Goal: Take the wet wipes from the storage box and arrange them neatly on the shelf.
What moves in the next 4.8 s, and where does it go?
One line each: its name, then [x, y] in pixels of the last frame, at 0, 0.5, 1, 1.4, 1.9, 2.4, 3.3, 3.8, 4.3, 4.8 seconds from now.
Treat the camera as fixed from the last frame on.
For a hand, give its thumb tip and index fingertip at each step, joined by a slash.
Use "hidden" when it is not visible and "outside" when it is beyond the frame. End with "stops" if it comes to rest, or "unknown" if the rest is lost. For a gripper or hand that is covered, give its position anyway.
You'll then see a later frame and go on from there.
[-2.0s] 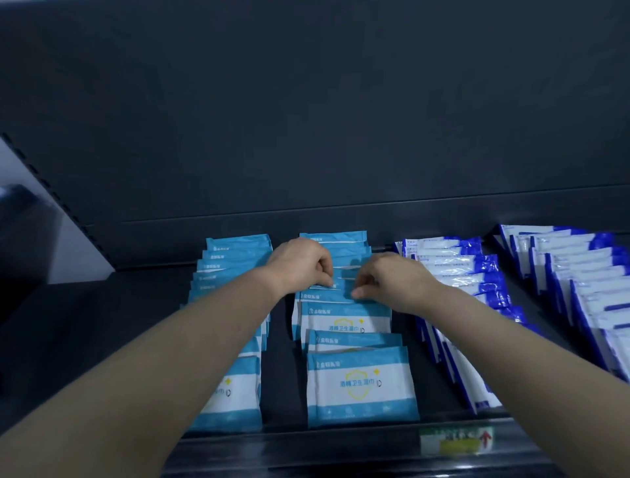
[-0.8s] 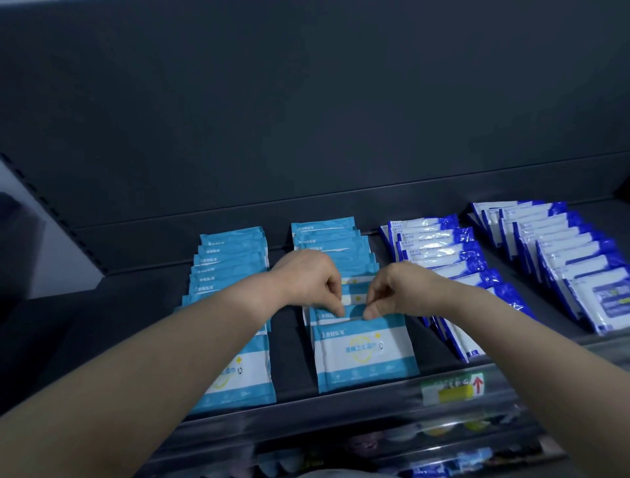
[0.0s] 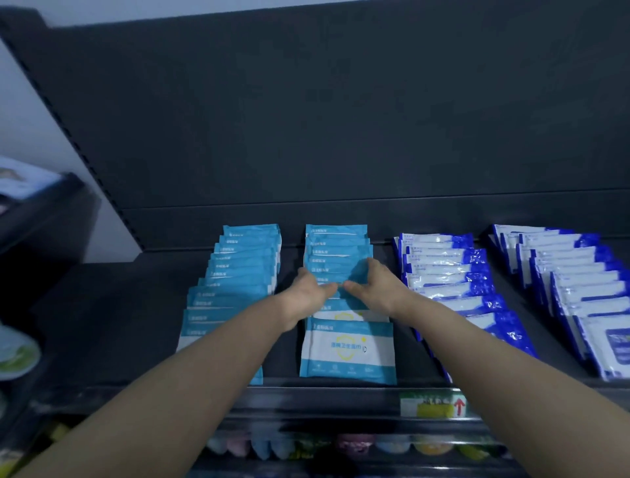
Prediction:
row of blue and white alcohol wipe packs: [458, 294] [458, 294] [458, 294] [443, 301] [437, 306] [439, 300] [442, 299] [445, 297] [452, 293] [463, 294]
left hand: [336, 283]/[308, 269] [350, 252]/[341, 228] [445, 273]/[448, 268] [418, 238]/[399, 246] [410, 243]/[404, 247] [396, 232]/[384, 225] [401, 233]/[392, 224] [409, 230]/[415, 237] [426, 252]/[421, 247] [445, 271]/[436, 269]
right hand: [341, 283]/[359, 270] [383, 253]/[384, 236] [494, 296]/[480, 276] [467, 241]/[468, 246] [454, 241]/[449, 247] [459, 234]/[468, 219] [452, 237]/[459, 222] [450, 238]/[446, 241] [454, 270]/[451, 264] [473, 309]/[473, 294]

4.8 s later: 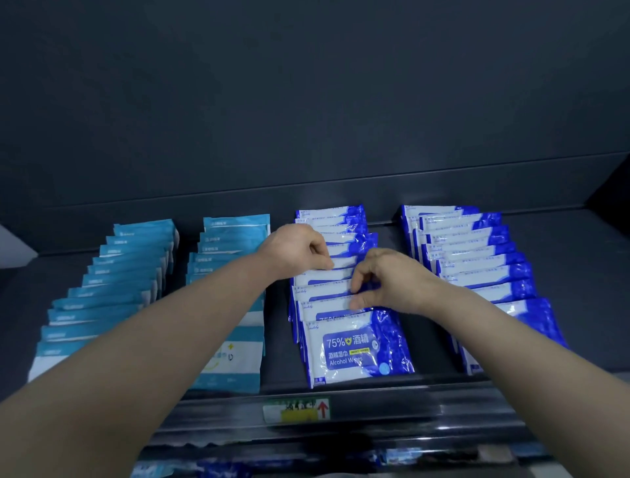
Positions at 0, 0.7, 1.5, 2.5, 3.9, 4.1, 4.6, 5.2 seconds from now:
row of blue and white alcohol wipe packs: [343, 290] [340, 293] [336, 290] [335, 279] stops
row of blue and white alcohol wipe packs: [476, 278] [476, 278] [476, 278] [476, 278] [451, 284] [452, 284] [454, 280] [449, 278]
left hand: [332, 264]/[324, 262] [332, 292]/[324, 283] [311, 250]/[306, 245] [339, 229]/[350, 221] [402, 212]/[406, 222] [399, 220]/[399, 206] [393, 217]/[397, 219] [425, 226]/[418, 217]
right hand: [347, 306]/[352, 289] [346, 334]/[353, 315] [332, 250]/[360, 226] [377, 233]/[368, 235] [474, 206]/[467, 203] [467, 207]/[459, 203] [483, 201]/[481, 201] [474, 216]/[464, 217]

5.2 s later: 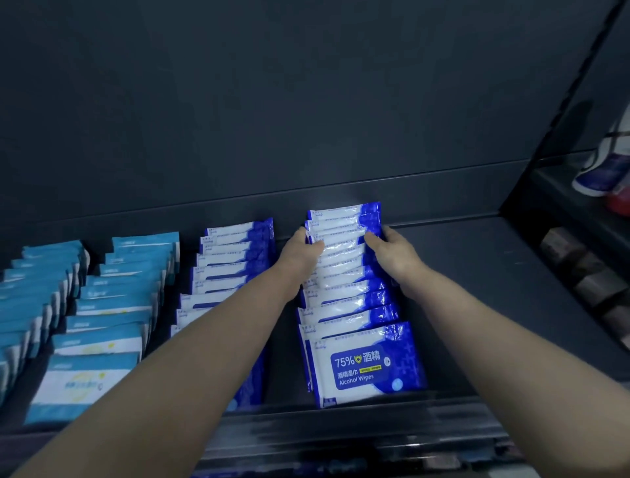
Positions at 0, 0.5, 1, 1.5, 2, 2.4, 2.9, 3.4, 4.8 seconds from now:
left hand: [323, 242]/[322, 232] [324, 244]/[336, 229] [303, 255]/[308, 259] [313, 270]/[311, 260] [311, 248]/[320, 254] [327, 257]/[317, 264] [316, 247]/[304, 238] [332, 251]/[333, 237] [322, 244]/[325, 239]
right hand: [368, 232]/[365, 231] [364, 260]/[364, 242] [365, 266]/[382, 227] [376, 285]/[381, 250] [367, 275]/[382, 247] [353, 271]/[385, 246] [352, 265]/[384, 232] [344, 247]/[381, 223] [346, 240]/[368, 233]

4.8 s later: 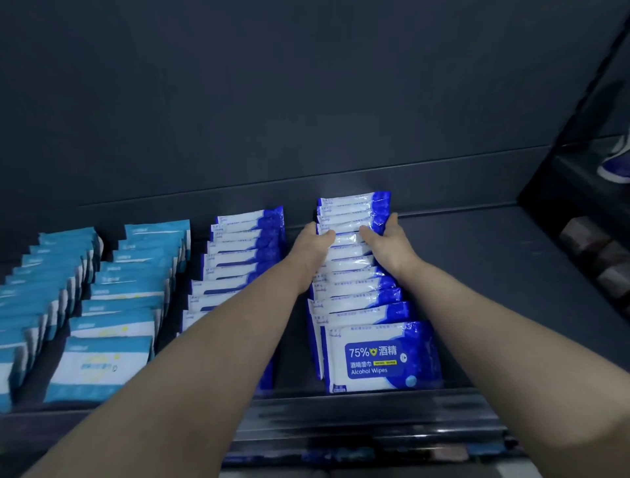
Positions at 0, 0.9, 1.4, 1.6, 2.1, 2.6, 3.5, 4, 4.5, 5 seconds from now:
row of blue and white alcohol wipe packs: [233, 286] [233, 286] [233, 286] [233, 286] [233, 286] [233, 286] [233, 286] [240, 296] stops
left hand: [333, 232]/[335, 227] [335, 272]/[327, 264] [344, 294]/[336, 269] [339, 259]/[317, 245] [331, 266]/[320, 249] [261, 287]/[277, 276] [221, 371]/[221, 321] [202, 322]/[198, 322] [195, 371]/[193, 330] [194, 375]/[191, 328]
right hand: [357, 227]/[379, 221] [369, 288]/[382, 256] [368, 295]/[386, 260] [372, 266]/[393, 235] [372, 258]/[382, 234] [336, 292]/[333, 277] [360, 329]/[345, 323] [207, 345]/[207, 337] [215, 370]/[219, 325] [225, 368]/[231, 319]

